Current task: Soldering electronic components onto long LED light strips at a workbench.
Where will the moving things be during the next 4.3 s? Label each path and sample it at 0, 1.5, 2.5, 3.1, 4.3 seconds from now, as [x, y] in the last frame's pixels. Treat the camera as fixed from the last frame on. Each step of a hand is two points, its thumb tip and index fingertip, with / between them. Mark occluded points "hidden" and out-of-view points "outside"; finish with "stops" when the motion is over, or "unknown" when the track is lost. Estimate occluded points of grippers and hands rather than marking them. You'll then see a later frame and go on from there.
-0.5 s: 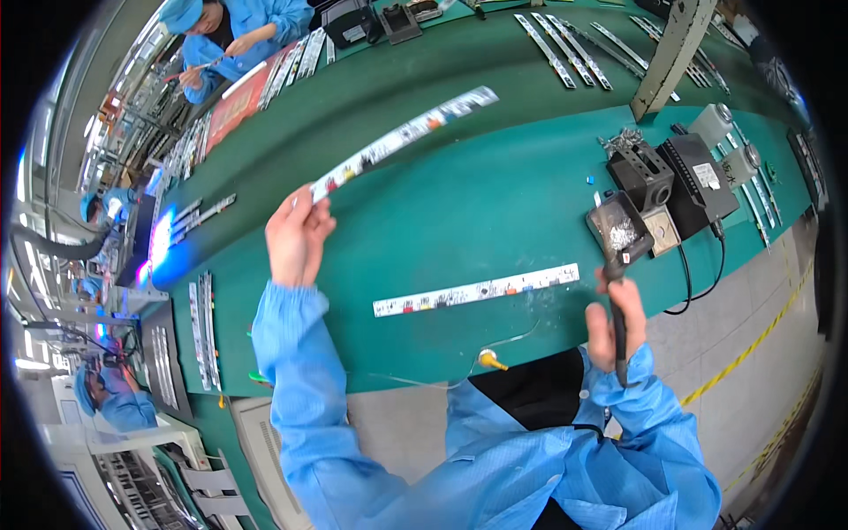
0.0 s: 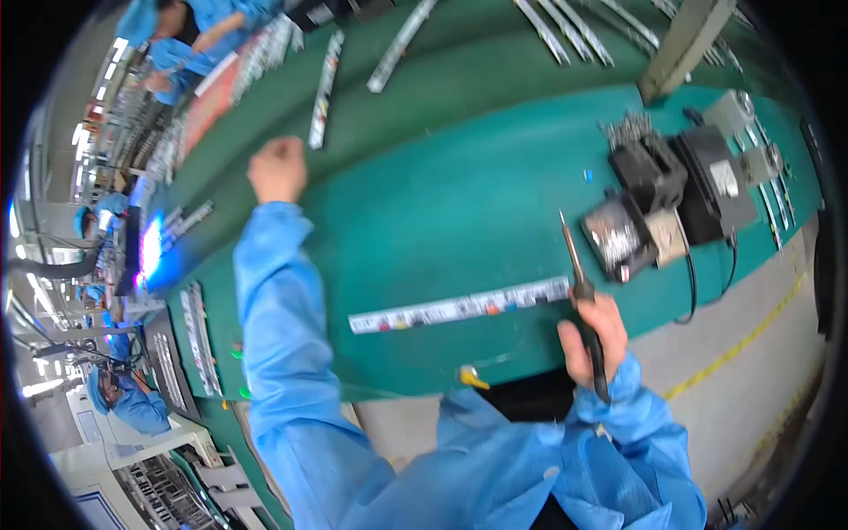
black-handled soldering iron: [584, 299] [557, 357] [605, 316] [570, 357] [625, 303]
thin silver solder wire: hidden [436, 409] [381, 399] [407, 407] [316, 344]
left hand: [292, 145]/[284, 146] [524, 398]/[532, 392] [521, 371]/[528, 365] [540, 397]/[534, 401] [336, 346]/[336, 330]
right hand: [567, 326]/[582, 300] [550, 387]/[559, 368] [593, 337]/[605, 324] [564, 376]/[570, 359] [614, 333]/[623, 304]

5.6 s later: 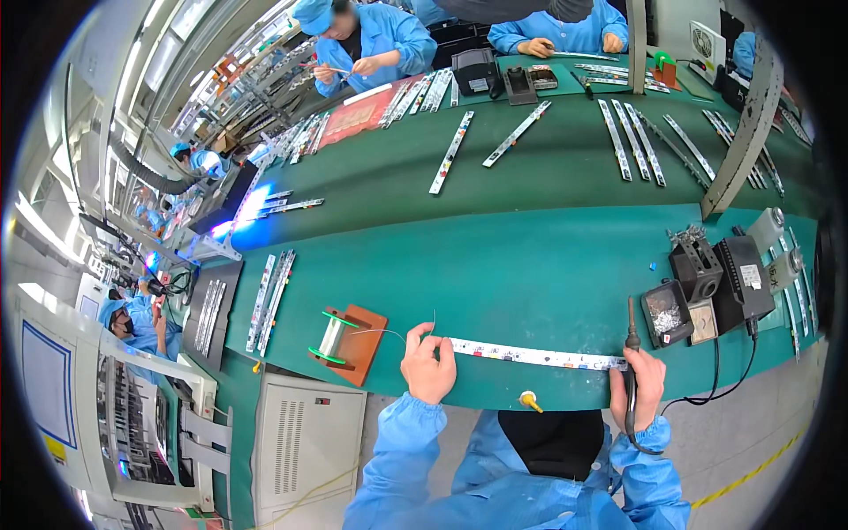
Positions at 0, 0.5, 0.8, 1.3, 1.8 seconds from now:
long white LED circuit strip: [534, 356] [534, 356] [534, 356] [544, 362] [548, 367]
black-handled soldering iron: [632, 358] [662, 374] [654, 379] [645, 361] [649, 364]
thin silver solder wire: [403, 338] [406, 339] [404, 342] [404, 332] [423, 336]
left hand: [445, 340]/[442, 343] [446, 345]/[443, 349] [444, 350]/[445, 353] [431, 346]/[433, 349] [420, 345]/[421, 344]
right hand: [624, 374]/[632, 351] [653, 384]/[659, 365] [643, 386]/[650, 367] [629, 379]/[638, 354] [625, 383]/[644, 357]

